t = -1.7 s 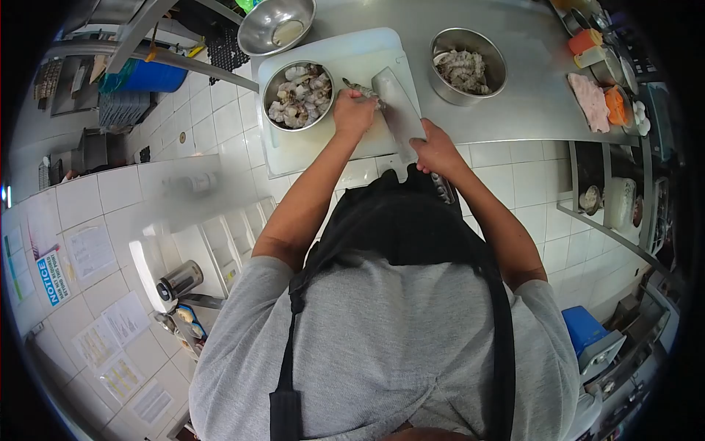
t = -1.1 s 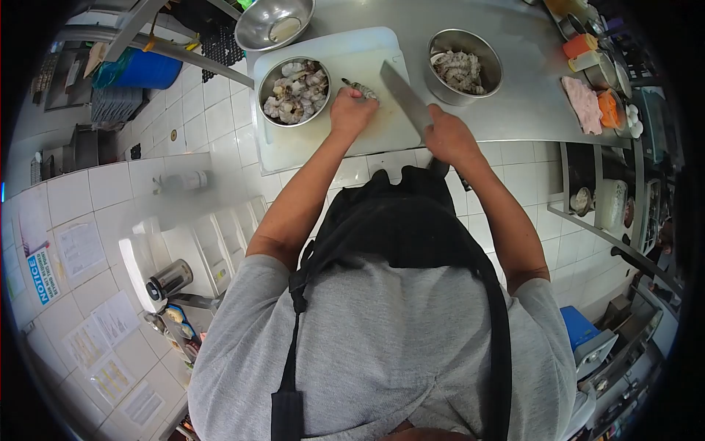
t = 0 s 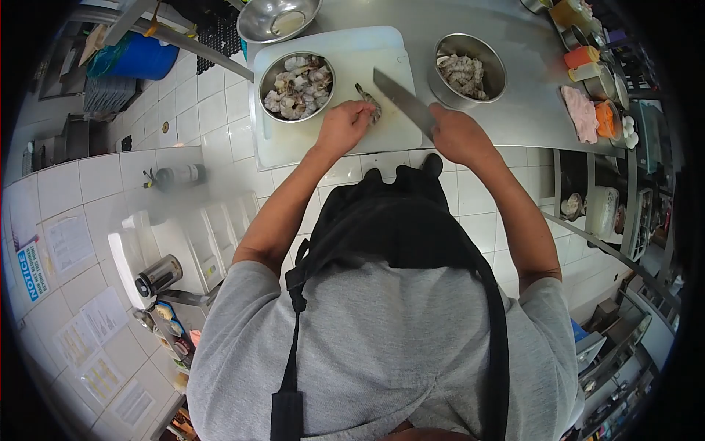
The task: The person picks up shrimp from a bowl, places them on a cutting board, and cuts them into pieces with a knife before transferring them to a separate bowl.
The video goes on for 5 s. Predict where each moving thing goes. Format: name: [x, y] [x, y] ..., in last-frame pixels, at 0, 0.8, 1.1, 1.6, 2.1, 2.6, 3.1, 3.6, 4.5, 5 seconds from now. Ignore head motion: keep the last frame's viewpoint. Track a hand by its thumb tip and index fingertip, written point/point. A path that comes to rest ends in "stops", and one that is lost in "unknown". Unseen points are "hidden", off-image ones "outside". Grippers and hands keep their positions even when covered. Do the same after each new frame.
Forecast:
large steel cleaver knife: [412, 109] [425, 121] [400, 114] [399, 110] [397, 108] [398, 113] [399, 113] [400, 118] [393, 121] [394, 126]
left hand: [368, 115]/[370, 106] [373, 104]/[368, 98] [375, 114]/[368, 109] [381, 108]/[376, 102] [382, 107]/[376, 101] [376, 109]/[373, 102] [378, 110]/[370, 103] [372, 111]/[366, 106] [371, 116]/[366, 110] [367, 118]/[363, 112]
right hand: [440, 131]/[438, 118] [445, 153]/[448, 135] [426, 146]/[424, 132] [429, 143]/[427, 131] [427, 139]/[425, 128] [431, 140]/[428, 128] [429, 142]/[425, 130] [431, 148]/[427, 135] [422, 150]/[420, 138] [425, 154]/[424, 141]

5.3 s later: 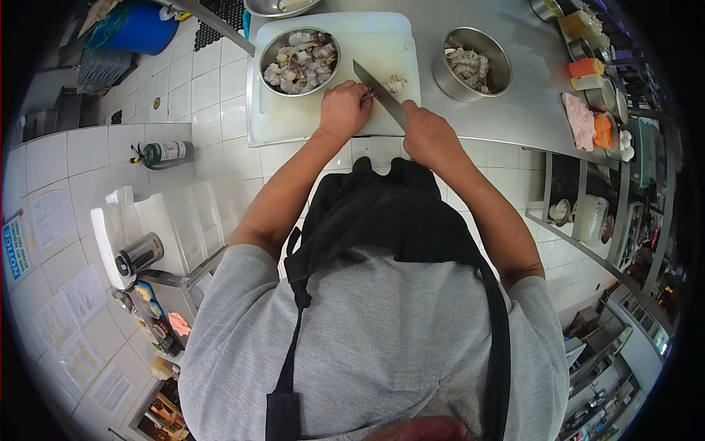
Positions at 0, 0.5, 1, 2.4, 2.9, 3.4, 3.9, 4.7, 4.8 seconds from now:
large steel cleaver knife: [389, 103] [393, 89] [425, 96] [418, 78] [424, 103] [408, 120] [406, 119] [398, 116] [396, 113]
raw tail-on shrimp: [387, 88] [376, 89] [448, 36] hidden hidden hidden hidden hidden hidden
raw tail-on shrimp: hidden hidden hidden [378, 61] [373, 75] [374, 71] [372, 72] [357, 84] [358, 84]
left hand: [369, 100]/[365, 95] [367, 103]/[360, 95] [445, 58]/[432, 37] [378, 75]/[369, 72] [374, 92]/[368, 79] [371, 88]/[368, 73] [367, 87]/[365, 74] [370, 91]/[353, 89] [371, 90]/[352, 89]
right hand: [418, 130]/[415, 117] [417, 119]/[415, 106] [433, 114]/[436, 100] [433, 113]/[436, 99] [436, 123]/[440, 110] [418, 141]/[417, 128] [417, 140]/[418, 124] [407, 135]/[409, 121] [405, 132]/[409, 117]

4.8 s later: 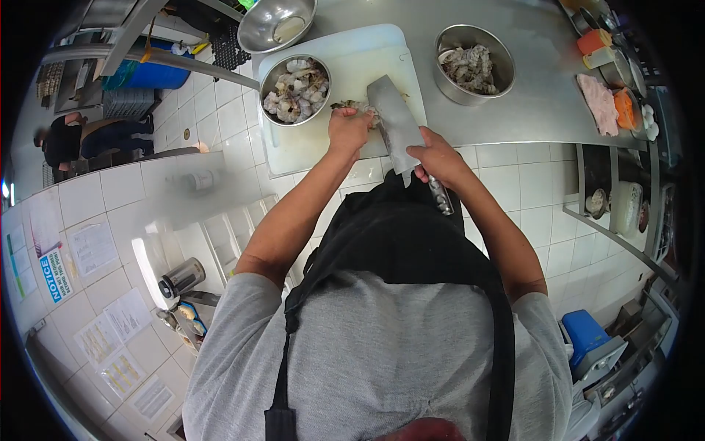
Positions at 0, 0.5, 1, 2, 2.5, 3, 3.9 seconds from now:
large steel cleaver knife: [400, 131] [405, 128] [409, 117] [425, 118] [390, 115] [385, 107] [393, 121]
raw tail-on shrimp: [359, 107] [362, 106] [363, 103] [372, 111] [376, 107] [380, 107] [381, 111]
left hand: [373, 111]/[355, 112] [372, 113]/[355, 113] [376, 116]/[355, 109] [363, 114]/[363, 110] [372, 112]/[366, 110] [376, 115]/[374, 106] [377, 120]/[373, 114]
right hand: [409, 150]/[416, 133] [417, 152]/[420, 144] [425, 138]/[429, 124] [445, 142]/[447, 126] [424, 150]/[422, 137] [420, 139]/[416, 126] [429, 153]/[424, 140]

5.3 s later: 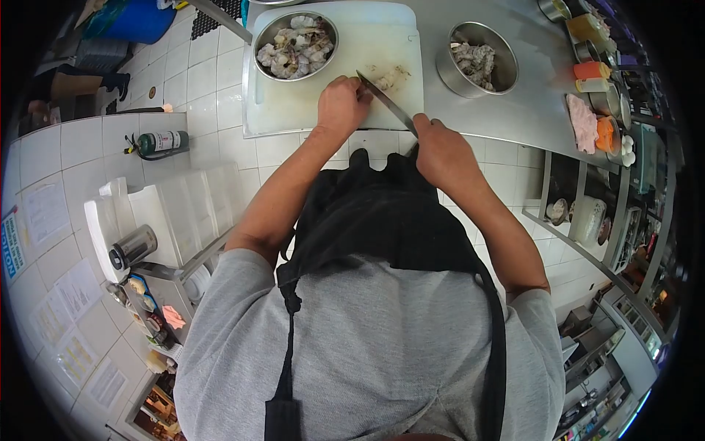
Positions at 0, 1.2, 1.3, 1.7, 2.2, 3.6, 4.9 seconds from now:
large steel cleaver knife: [397, 111] [403, 85] [415, 81] [417, 86] [411, 76] [418, 122] [407, 112]
raw tail-on shrimp: [380, 84] [369, 92] [375, 87] [449, 46] hidden hidden hidden
left hand: [368, 96]/[359, 91] [361, 104]/[352, 97] [362, 100]/[356, 94] [449, 35]/[437, 16] [310, 34]/[301, 20] [375, 87]/[372, 75] [373, 86]/[364, 73]
right hand: [427, 141]/[424, 129] [423, 119]/[422, 106] [434, 112]/[436, 99] [430, 113]/[434, 99] [429, 114]/[432, 99] [429, 145]/[429, 135] [415, 133]/[415, 124]

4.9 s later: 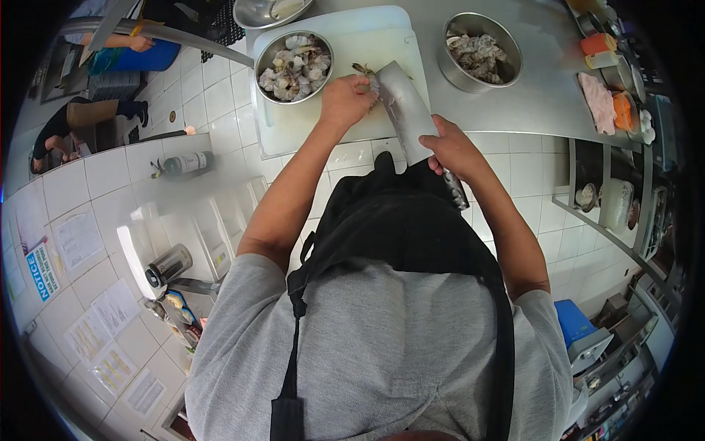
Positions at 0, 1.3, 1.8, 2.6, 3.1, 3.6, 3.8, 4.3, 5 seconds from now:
large steel cleaver knife: [412, 119] [415, 100] [422, 93] [410, 103] [421, 103] [404, 105] [407, 107] [402, 97] [404, 101]
raw tail-on shrimp: [372, 80] [368, 88] [369, 87] [376, 100] [380, 98] [381, 93] stops
left hand: [376, 96]/[366, 83] [375, 94]/[359, 90] [375, 97]/[355, 90] [367, 100]/[371, 91] [375, 104]/[367, 96] [378, 104]/[373, 98] stops
right hand: [422, 139]/[423, 129] [426, 122]/[431, 114] [438, 115]/[443, 100] [433, 124]/[436, 113] [441, 134]/[445, 122] [433, 139]/[432, 129] [444, 150]/[440, 136] [436, 130]/[432, 117] [442, 139]/[436, 122]

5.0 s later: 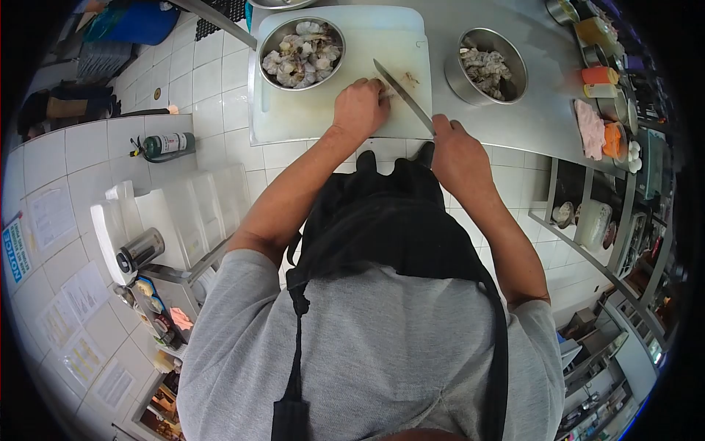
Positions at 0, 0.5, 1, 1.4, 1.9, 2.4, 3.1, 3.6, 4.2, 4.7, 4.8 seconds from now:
large steel cleaver knife: [412, 104] [408, 99] [405, 102] [401, 109] [402, 116] [401, 119] [392, 116] [387, 113] [429, 80] [429, 77] [426, 73]
raw tail-on shrimp: [388, 93] [383, 95] [384, 96] [381, 95] [384, 91] [383, 93] [381, 95] [371, 104] [418, 60] hidden hidden
left hand: [381, 98]/[379, 91] [382, 101]/[375, 93] [383, 103]/[377, 96] [380, 101]/[374, 98] [374, 104]/[369, 97] [373, 107]/[367, 101] [370, 108]/[364, 104] [363, 116]/[355, 108] [417, 77]/[402, 66] outside outside
right hand: [444, 146]/[441, 129] [439, 137]/[437, 122] [436, 137]/[433, 125] [432, 144]/[430, 133] [434, 151]/[431, 140] [432, 152]/[431, 141] [422, 147]/[420, 137] [416, 137]/[414, 126] [445, 114]/[448, 99] stops

